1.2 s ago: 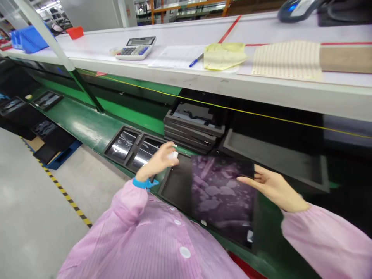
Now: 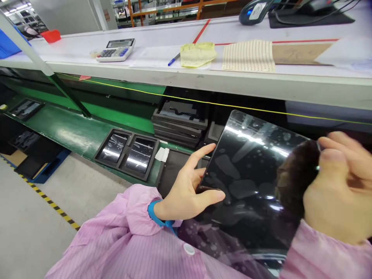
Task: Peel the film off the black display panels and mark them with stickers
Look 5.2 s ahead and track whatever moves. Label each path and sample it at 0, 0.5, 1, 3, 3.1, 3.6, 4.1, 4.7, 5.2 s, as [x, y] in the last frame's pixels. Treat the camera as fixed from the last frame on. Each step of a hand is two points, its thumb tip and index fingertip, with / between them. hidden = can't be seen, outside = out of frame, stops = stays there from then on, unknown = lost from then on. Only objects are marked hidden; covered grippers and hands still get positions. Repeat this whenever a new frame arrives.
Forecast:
black display panel with film: [259, 186] [264, 185] [275, 195] [227, 175] [199, 167] [137, 152] stops
black foam tray: [173, 170] [173, 170] [173, 170] [173, 170] [173, 170] [198, 183] [196, 185] [219, 189] [262, 164]
left hand: [244, 205]/[212, 144] [256, 217]/[219, 144] [210, 187]/[201, 143] [191, 149]/[191, 129] [174, 148]/[173, 129] [151, 152]/[148, 146] [162, 159]/[160, 154] [160, 149]/[161, 149] [160, 154]/[160, 154]

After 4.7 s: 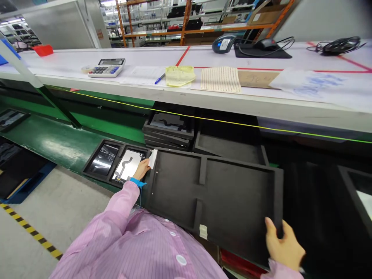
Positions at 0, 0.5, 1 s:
black foam tray: [206, 198] [241, 172] [178, 127]
small white cloth: [152, 159] [152, 169] [151, 167]
left hand: [151, 160]/[152, 160] [151, 164]/[152, 164] [154, 172]/[154, 171]
right hand: [267, 217]/[274, 219] [265, 190]/[269, 193] [172, 128]/[175, 129]

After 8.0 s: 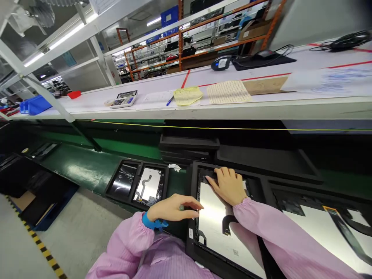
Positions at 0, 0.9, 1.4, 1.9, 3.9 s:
black display panel with film: [227, 221] [233, 219] [253, 221] [242, 206] hidden
left hand: [199, 213]/[205, 207] [206, 209]/[206, 191] [206, 234]/[200, 206] [214, 202]/[208, 180] unknown

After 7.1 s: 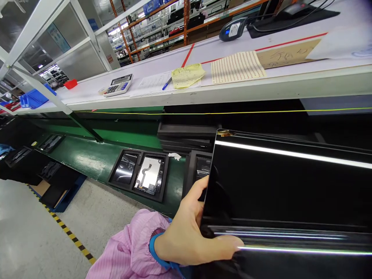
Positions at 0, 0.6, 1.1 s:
black display panel with film: [285, 205] [253, 213] [254, 207]
left hand: [256, 259]/[226, 177] [205, 205]/[192, 174] [195, 176]/[191, 160]

